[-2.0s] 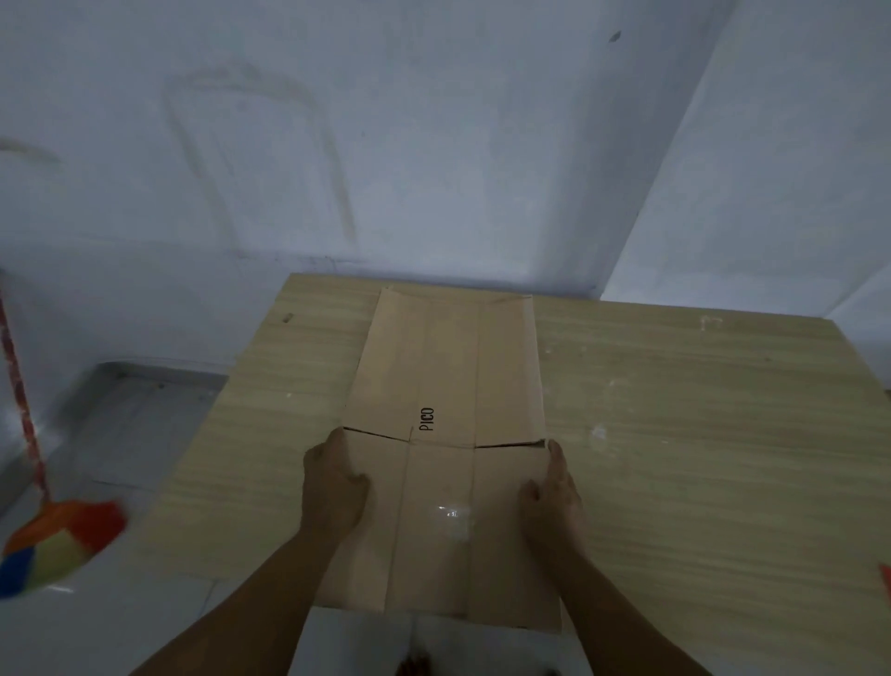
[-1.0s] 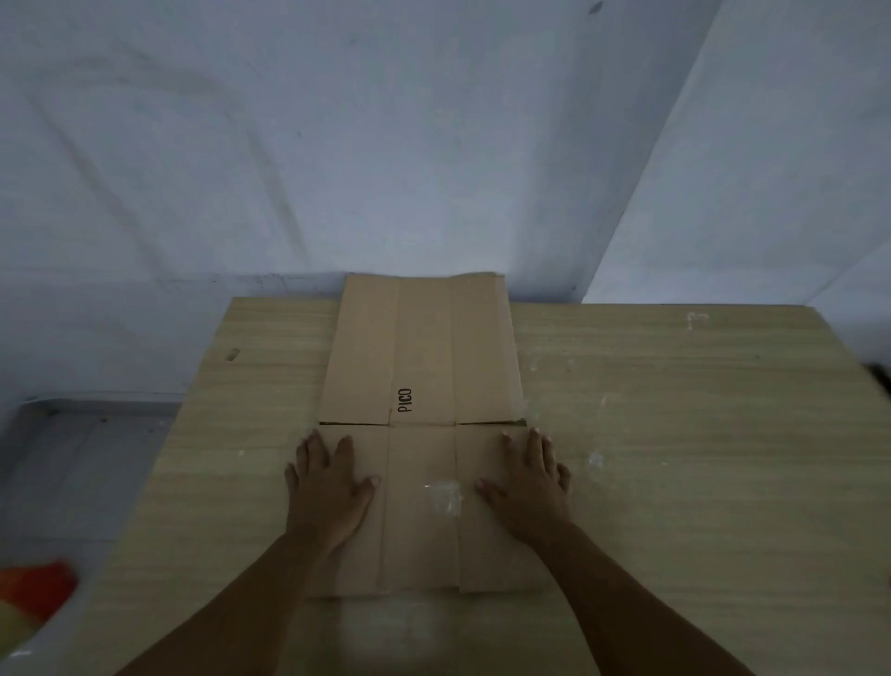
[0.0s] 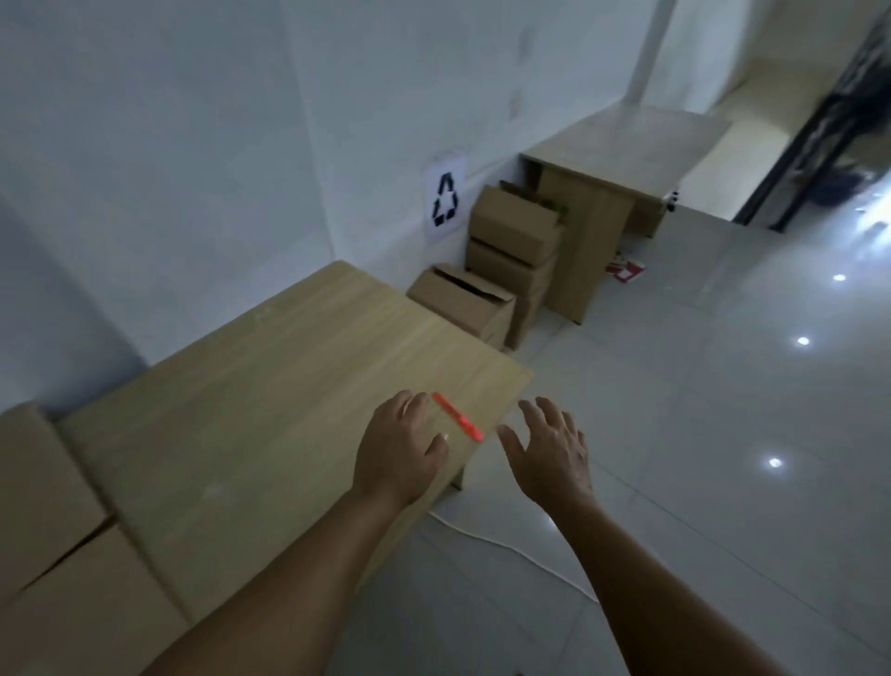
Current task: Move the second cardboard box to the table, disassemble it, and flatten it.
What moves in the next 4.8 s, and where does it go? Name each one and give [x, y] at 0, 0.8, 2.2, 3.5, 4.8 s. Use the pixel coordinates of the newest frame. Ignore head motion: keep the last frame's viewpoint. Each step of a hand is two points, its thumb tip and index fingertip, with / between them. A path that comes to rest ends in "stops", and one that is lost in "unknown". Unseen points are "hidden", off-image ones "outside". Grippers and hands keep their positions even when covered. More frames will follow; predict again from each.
cardboard box with white and green interior: [462, 301] [462, 301] [462, 301] [491, 254] [432, 303]
left hand: [442, 433]/[421, 397] [581, 327]/[565, 308] [517, 258]/[499, 255] [515, 256]/[488, 265] [472, 313]/[432, 328]
right hand: [503, 424]/[523, 399] [623, 332]/[638, 317] [543, 239]/[534, 234] [530, 249]/[526, 241] [499, 283]/[483, 274]

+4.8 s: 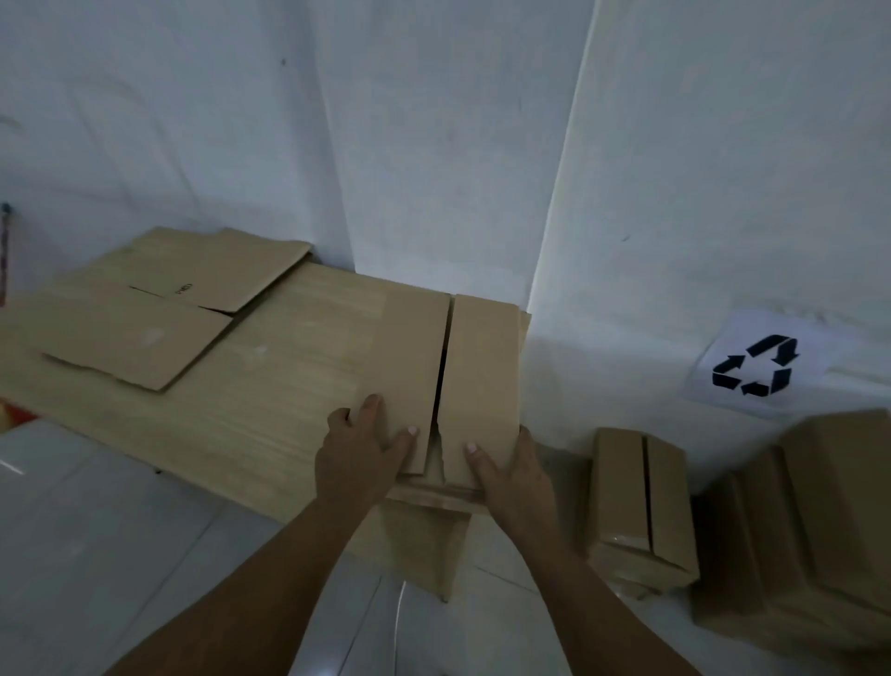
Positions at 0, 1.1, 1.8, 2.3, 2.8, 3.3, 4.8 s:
cardboard box with white and green interior: [441, 390] [392, 342] [375, 305] [327, 286] [342, 302] [349, 329] [355, 335]
red utility knife: [323, 480] [323, 480] [323, 480] [323, 480] [323, 480] [323, 480] [277, 387]
left hand: [410, 428]/[372, 396] [341, 354]/[336, 331] [291, 294]/[313, 311] [278, 267]/[291, 260] [255, 283]/[261, 267] [262, 344]/[272, 327] [267, 340]/[279, 329]
right hand: [472, 441]/[509, 424] [371, 360]/[409, 364] [347, 287]/[380, 278] [324, 272]/[321, 283] [321, 342]/[356, 350] [335, 362]/[373, 356] [284, 399]/[292, 400]

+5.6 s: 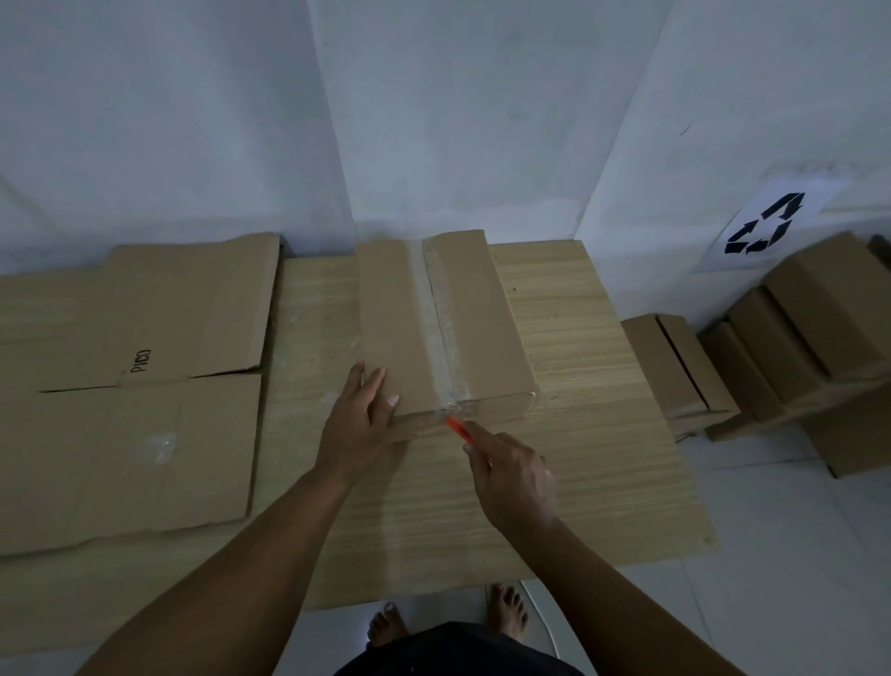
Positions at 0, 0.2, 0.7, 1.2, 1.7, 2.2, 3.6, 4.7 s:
cardboard box with white and green interior: [441, 332] [440, 328] [441, 328] [441, 337] [440, 334] [433, 329] [451, 342] [443, 377]
red utility knife: [464, 433] [478, 417] [520, 409] [522, 359] [436, 258] [424, 250] [477, 429] [471, 243]
left hand: [390, 393]/[377, 366] [389, 395]/[376, 369] [390, 393]/[379, 369] [401, 405]/[390, 391] [409, 334]/[392, 319] [406, 336]/[388, 311] [413, 343]/[396, 321] [387, 308]/[380, 295]
right hand: [469, 442]/[463, 414] [483, 435]/[477, 407] [532, 434]/[528, 412] [532, 378]/[530, 364] [448, 275]/[442, 264] [438, 273]/[431, 261] [486, 455]/[483, 419] [483, 245]/[472, 247]

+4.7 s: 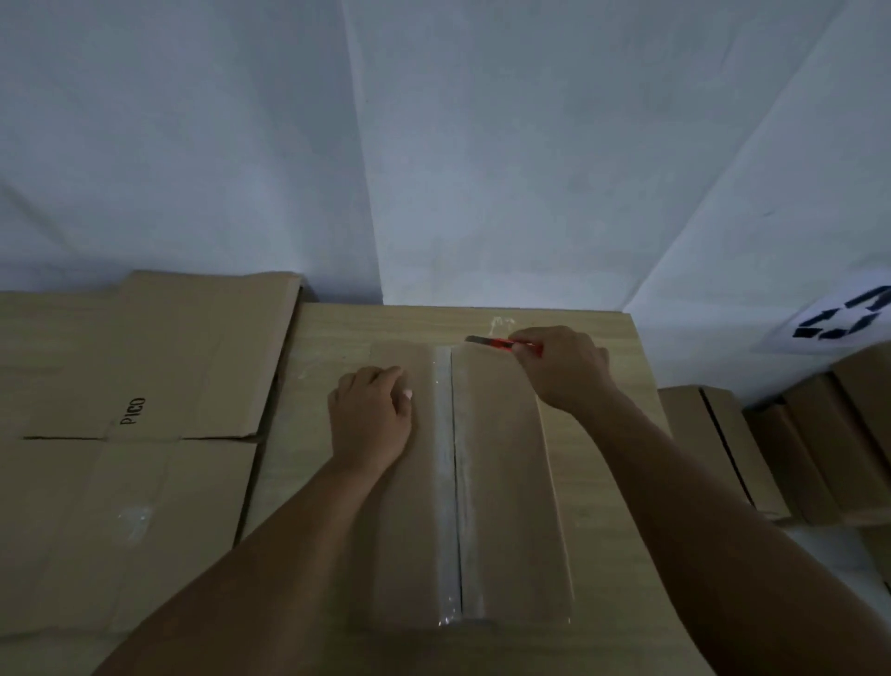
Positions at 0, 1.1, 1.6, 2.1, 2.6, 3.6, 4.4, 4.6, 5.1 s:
cardboard box with white and green interior: [457, 481] [454, 463] [452, 463] [459, 471] [457, 483] [452, 475] [498, 482] [490, 481] [451, 484]
red utility knife: [507, 344] [456, 333] [509, 314] [580, 450] [598, 592] hidden hidden hidden hidden
left hand: [403, 392]/[396, 373] [395, 343]/[397, 352] [402, 343]/[396, 333] [416, 402]/[399, 377] [413, 510]/[394, 468] [415, 454]/[393, 418] [476, 497]/[401, 430] [458, 476]/[401, 418] [274, 497]/[268, 468]
right hand: [521, 340]/[507, 336] [462, 331]/[450, 335] [524, 317]/[504, 310] [577, 462]/[580, 439] [597, 609]/[604, 590] [466, 447]/[483, 418] [531, 509]/[594, 455] [553, 511]/[584, 468] [549, 505]/[574, 468]

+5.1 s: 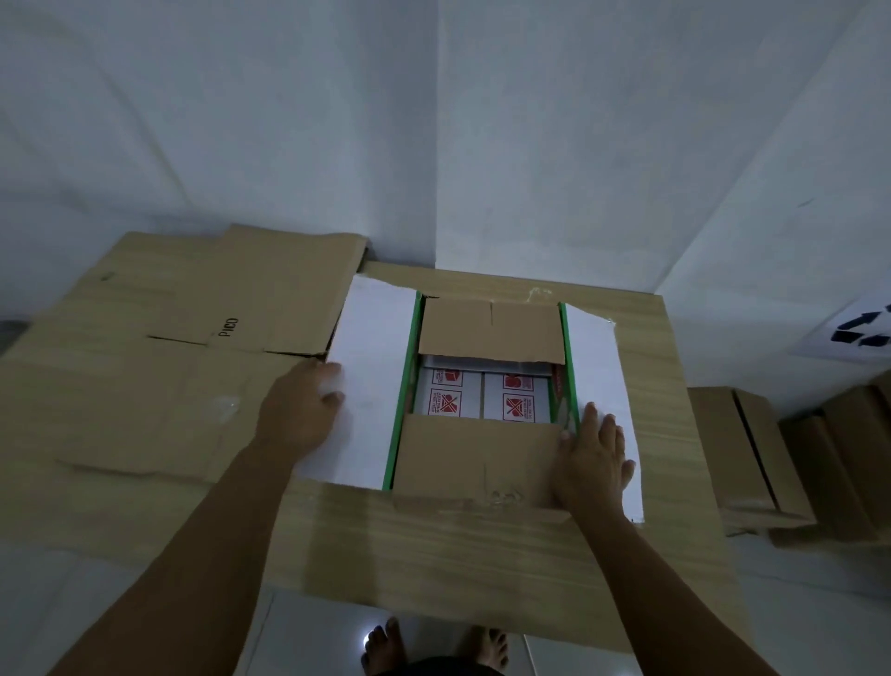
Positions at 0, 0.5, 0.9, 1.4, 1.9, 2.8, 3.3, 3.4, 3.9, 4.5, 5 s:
cardboard box with white and green interior: [483, 401] [486, 398] [487, 403] [484, 408] [483, 404] [485, 397] [484, 395] [483, 397] [463, 400] [397, 365] [490, 376]
left hand: [340, 388]/[336, 368] [395, 402]/[384, 387] [399, 402]/[398, 415] [409, 430]/[393, 402] [414, 383]/[397, 347] [409, 379]/[395, 354] [356, 395]/[359, 376] [336, 410]/[342, 391] [286, 450]/[295, 430] [348, 387]/[362, 359] [464, 393]/[468, 362]
right hand: [567, 431]/[592, 406] [499, 430]/[519, 398] [527, 386]/[532, 395] [476, 538]/[484, 504] [526, 368]/[524, 347] [521, 349]/[535, 295] [504, 358]/[525, 318] [463, 386]/[485, 346] [380, 474]/[354, 418] [398, 385]/[449, 335] [540, 419]/[622, 340]

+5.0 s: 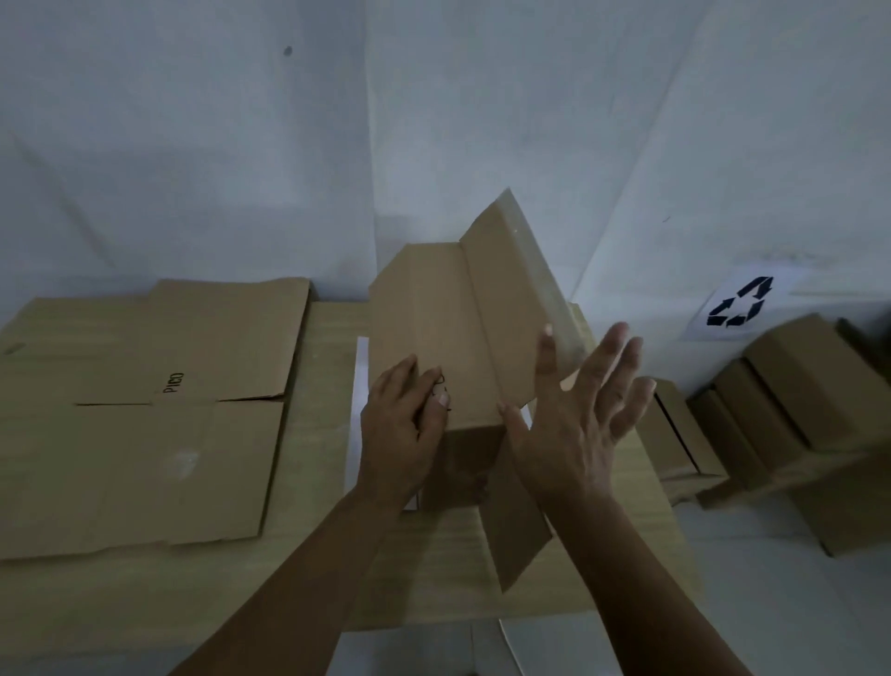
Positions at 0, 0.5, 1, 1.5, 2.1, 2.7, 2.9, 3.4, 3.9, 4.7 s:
cardboard box with white and green interior: [459, 376] [462, 366] [463, 369] [470, 364] [478, 355] [465, 357] [461, 351] [455, 351] [464, 348] [453, 378]
left hand: [440, 394]/[437, 369] [406, 398]/[387, 384] [341, 376]/[351, 383] [369, 345]/[390, 333] [456, 387]/[452, 368] [400, 388]/[388, 397] [402, 385]/[389, 374] [439, 278]/[402, 258] [441, 263]/[413, 244] [413, 356]/[411, 371]
right hand: [507, 405]/[562, 325] [477, 404]/[481, 366] [490, 398]/[483, 368] [497, 393]/[487, 368] [466, 381]/[468, 340] [450, 378]/[463, 331] [437, 380]/[454, 332] [441, 409]/[456, 353] [456, 404]/[469, 346] [505, 397]/[503, 378]

